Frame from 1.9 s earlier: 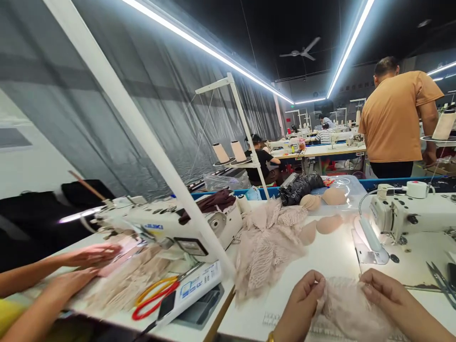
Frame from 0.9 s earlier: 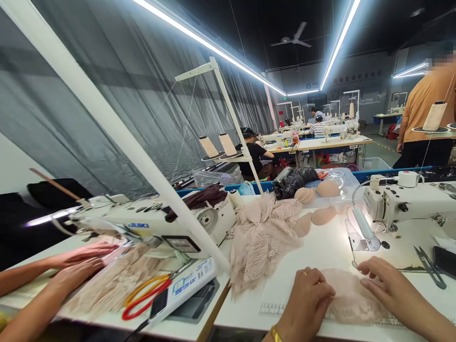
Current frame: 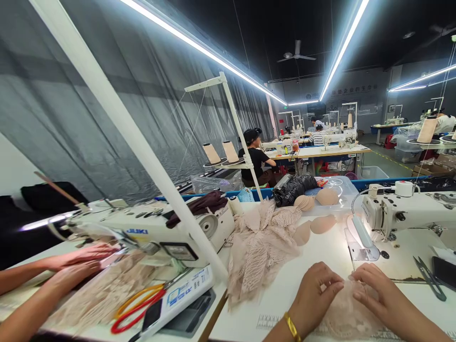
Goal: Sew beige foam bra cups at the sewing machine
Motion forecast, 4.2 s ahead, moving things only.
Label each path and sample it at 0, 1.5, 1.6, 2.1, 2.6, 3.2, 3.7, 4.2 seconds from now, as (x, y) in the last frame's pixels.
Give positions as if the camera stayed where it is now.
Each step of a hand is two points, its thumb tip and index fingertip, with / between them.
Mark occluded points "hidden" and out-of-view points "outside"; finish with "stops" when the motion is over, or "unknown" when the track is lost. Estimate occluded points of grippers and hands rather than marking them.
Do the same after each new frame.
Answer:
beige lace bra cup piece with foam pad: (348, 309) (340, 288) (341, 291) (342, 255) (344, 246) (341, 245) (343, 249) (346, 244)
left hand: (343, 283)/(345, 287) (334, 269)/(332, 272) (337, 277)/(335, 271) (327, 255)/(329, 255) (348, 268)/(348, 268) (351, 260)/(353, 265) (362, 272)/(355, 268) (361, 263)/(359, 258)
right hand: (352, 288)/(350, 288) (353, 259)/(349, 270) (350, 268)/(349, 274) (366, 264)/(357, 263) unknown

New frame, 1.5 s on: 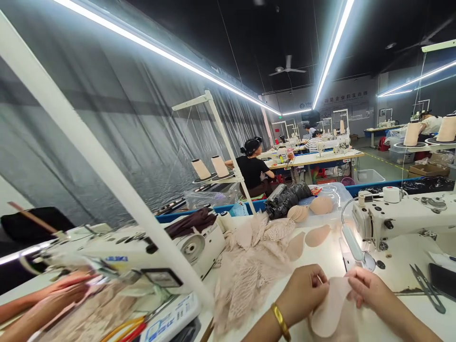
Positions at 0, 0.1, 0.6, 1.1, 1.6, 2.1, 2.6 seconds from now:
beige lace bra cup piece with foam pad: (335, 309) (336, 313) (335, 271) (340, 259) (336, 258) (339, 262) (342, 257)
left hand: (327, 288)/(326, 291) (331, 296)/(330, 289) (321, 272)/(322, 272) (345, 284)/(344, 284) (348, 274)/(350, 279) (360, 287)/(353, 283) (358, 277)/(356, 271)
right hand: (347, 275)/(345, 287) (344, 286)/(345, 291) (360, 280)/(351, 279) unknown

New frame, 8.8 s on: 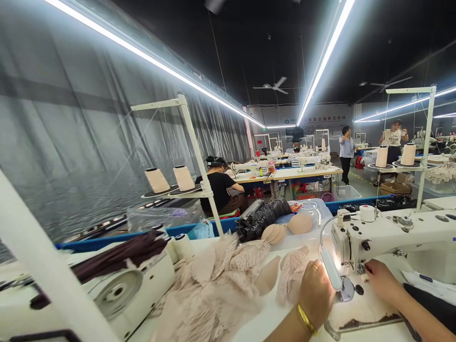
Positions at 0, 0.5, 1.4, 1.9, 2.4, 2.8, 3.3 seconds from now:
left hand: (323, 278)/(328, 290) (365, 331)/(363, 333) (344, 312)/(346, 318) (334, 289)/(335, 294) (340, 286)/(343, 293) stops
right hand: (359, 269)/(363, 277) (387, 328)/outside (366, 321)/(371, 330) (370, 289)/(371, 289) (354, 281)/(357, 291) (350, 283)/(354, 291) (351, 284)/(353, 292)

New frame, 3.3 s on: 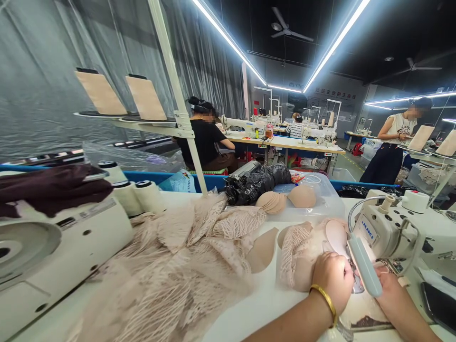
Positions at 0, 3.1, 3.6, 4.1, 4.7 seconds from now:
right hand: (359, 273)/(357, 280) (353, 272)/(358, 281) (353, 273)/(359, 281) (358, 275)/(365, 284) (397, 299)/(390, 294)

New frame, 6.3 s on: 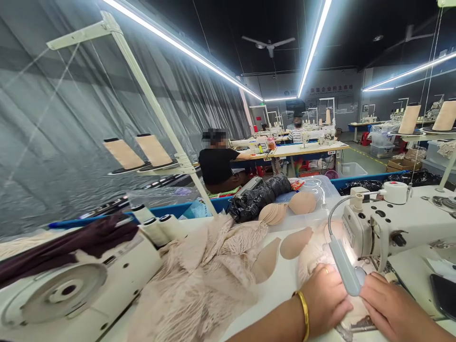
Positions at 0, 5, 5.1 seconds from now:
beige lace bra cup piece with foam pad: (326, 268) (352, 307) (354, 313)
left hand: (352, 312)/(347, 301) outside/(349, 337) outside/(349, 339)
right hand: (368, 301)/(358, 307) (357, 299)/(357, 318) (369, 300)/(364, 323)

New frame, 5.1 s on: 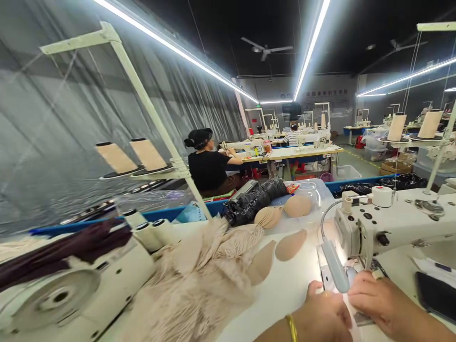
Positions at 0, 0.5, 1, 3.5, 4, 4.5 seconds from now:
beige lace bra cup piece with foam pad: (346, 312) (357, 311) (358, 311) (331, 271) (337, 281) (340, 284)
left hand: outside/(341, 337) (359, 339)/(355, 321) (358, 335)/(359, 321) (348, 319)/(340, 296) outside/(336, 321) (329, 311)/(341, 305)

